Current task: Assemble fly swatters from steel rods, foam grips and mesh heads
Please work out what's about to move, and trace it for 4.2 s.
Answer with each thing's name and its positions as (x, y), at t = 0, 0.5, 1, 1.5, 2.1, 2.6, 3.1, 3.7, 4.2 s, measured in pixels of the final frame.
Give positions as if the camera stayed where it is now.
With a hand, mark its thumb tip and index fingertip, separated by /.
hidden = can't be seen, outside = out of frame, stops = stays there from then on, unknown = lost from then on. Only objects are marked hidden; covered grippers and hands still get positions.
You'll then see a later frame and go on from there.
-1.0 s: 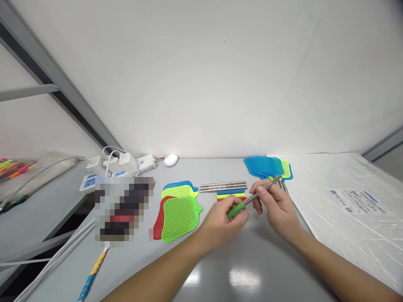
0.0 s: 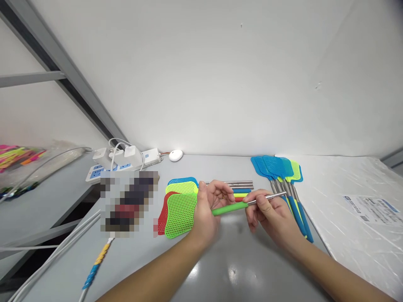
green foam grip: (229, 208) (244, 210) (255, 214) (252, 213) hidden hidden hidden (246, 226) hidden
telescopic steel rod: (266, 198) (273, 193) (279, 193) (270, 192) (228, 213) (227, 213) (226, 214) (223, 221) (226, 223)
green mesh swatter head: (182, 214) (182, 214) (182, 214) (182, 214) (185, 222) (185, 218) (186, 220) (184, 234) (185, 238)
left hand: (201, 181)/(231, 194) (237, 194)/(247, 207) (257, 219)/(251, 228) (255, 218)/(255, 233) (204, 187)/(204, 191) (206, 211)/(206, 203) (214, 216)/(207, 213) (214, 234)/(208, 224) (217, 238)/(210, 231)
right hand: (257, 196)/(245, 203) (263, 193)/(251, 202) (280, 186)/(265, 192) (256, 204)/(248, 208) (235, 218)/(241, 226) (235, 216)/(241, 225) (234, 217)/(239, 224) (234, 223)/(240, 230) (239, 224)/(236, 220)

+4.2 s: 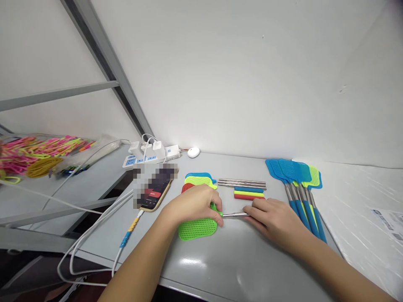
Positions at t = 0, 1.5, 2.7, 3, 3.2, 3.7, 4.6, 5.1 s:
green foam grip: hidden hidden hidden hidden (262, 206) (265, 210) (279, 226) (285, 232)
telescopic steel rod: (236, 215) (254, 188) (267, 181) (249, 193) (247, 194) (246, 192) (255, 200) (257, 202)
green mesh swatter head: (198, 221) (222, 180) (235, 162) (218, 170) (211, 170) (212, 162) (222, 164) (226, 169)
left hand: (228, 225)/(221, 219) (231, 170)/(229, 174) (207, 159)/(232, 164) (234, 176)/(247, 182) (229, 175)/(242, 182) (230, 171)/(244, 181) (248, 181)/(264, 196) (251, 184)/(266, 192)
right hand: (249, 217)/(246, 214) (269, 194)/(261, 191) (272, 189)/(268, 187) (256, 202)/(247, 196) (254, 205)/(249, 196) (258, 199)/(256, 215) (259, 199)/(256, 222) (256, 195)/(256, 212)

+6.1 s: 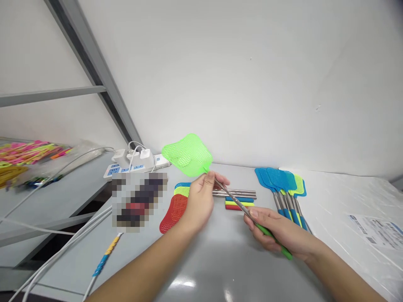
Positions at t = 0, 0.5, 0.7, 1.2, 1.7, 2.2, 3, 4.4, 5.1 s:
green foam grip: (273, 240) (313, 277) (315, 276) (326, 266) (336, 256) (318, 248) (323, 205) hidden hidden
telescopic steel rod: (234, 199) (259, 218) (257, 219) (245, 201) (238, 198) (222, 204) (219, 189) (185, 182) (190, 182)
green mesh swatter head: (188, 156) (207, 166) (208, 171) (184, 153) (135, 141) (100, 152) (79, 163) hidden (67, 165)
left hand: (213, 171)/(221, 181) (236, 188)/(245, 198) (248, 199)/(256, 210) (219, 175)/(228, 181) (170, 155)/(183, 164) (243, 202)/(234, 220) (206, 178)/(205, 197) (211, 177)/(205, 194) (213, 176)/(210, 194)
right hand: (249, 210)/(251, 229) (253, 209)/(250, 225) (252, 210)/(257, 229) (252, 208)/(257, 222) (252, 211)/(259, 221) (246, 216)/(254, 225) (266, 199)/(270, 205) (274, 195)/(283, 203) (285, 191)/(290, 199)

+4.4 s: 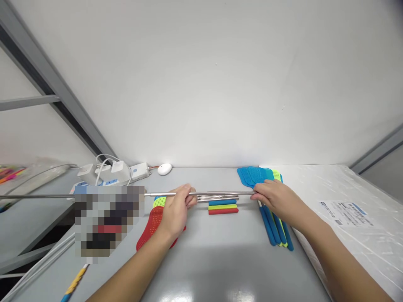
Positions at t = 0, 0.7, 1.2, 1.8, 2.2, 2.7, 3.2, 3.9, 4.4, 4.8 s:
telescopic steel rod: (161, 195) (166, 194) (170, 212) (194, 189) (197, 193) (189, 197) (206, 192) (207, 202) (215, 197) (224, 204)
green mesh swatter head: hidden outside outside (52, 181) (67, 191) (43, 198) (96, 196) (112, 203) (129, 193) (157, 198)
left hand: (188, 186)/(182, 205) (191, 184)/(189, 203) (214, 198)/(211, 220) (187, 178)/(187, 199) (191, 183)/(192, 204) (195, 185)/(202, 210) (180, 180)/(182, 202) (184, 186)/(191, 208) (153, 184)/(167, 181) (176, 190)/(192, 187)
right hand: (252, 195)/(262, 202) (261, 190)/(268, 197) (242, 207)/(250, 211) (252, 197)/(259, 201) (256, 196)/(270, 204) (251, 197)/(264, 205) (262, 188)/(276, 198) (247, 199)/(261, 207) (249, 195)/(262, 205) (244, 204)/(253, 211)

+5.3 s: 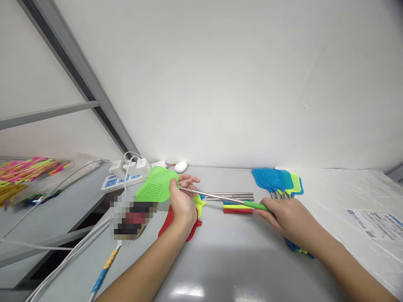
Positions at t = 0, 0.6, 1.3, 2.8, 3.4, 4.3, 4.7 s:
green foam grip: (260, 207) (251, 234) (271, 260) (298, 237) hidden hidden hidden
telescopic steel rod: (215, 196) (219, 210) (241, 210) (285, 197) hidden hidden hidden
green mesh swatter head: (157, 185) (183, 187) (214, 174) (276, 175) stops
left hand: (175, 179)/(188, 179) (201, 186)/(219, 192) (234, 198)/(251, 209) (239, 205)/(240, 216) (232, 200)/(223, 211) (243, 218)/(234, 224) (245, 222)/(235, 220)
right hand: (257, 209)/(267, 214) (241, 222)/(251, 251) (245, 224)/(247, 241) (289, 205)/(285, 199) (268, 198)/(267, 196) (249, 197)/(246, 196) (255, 193)/(253, 196)

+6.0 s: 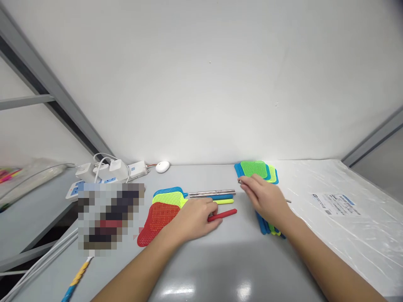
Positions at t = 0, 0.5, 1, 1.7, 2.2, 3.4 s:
telescopic steel rod: (261, 189) (248, 209) (250, 202) (235, 201) (232, 205) (232, 206)
red foam grip: (222, 215) (213, 197) (217, 202) (208, 203) (198, 207) (215, 210)
left hand: (220, 219)/(213, 219) (218, 200)/(215, 203) (220, 206)/(219, 206) (215, 206)/(208, 209) (197, 188)/(207, 194) (225, 212)/(218, 216)
right hand: (246, 186)/(240, 181) (231, 209)/(220, 202) (237, 202)/(225, 196) (230, 206)/(225, 195) (232, 208)/(234, 211) (234, 207)/(230, 205)

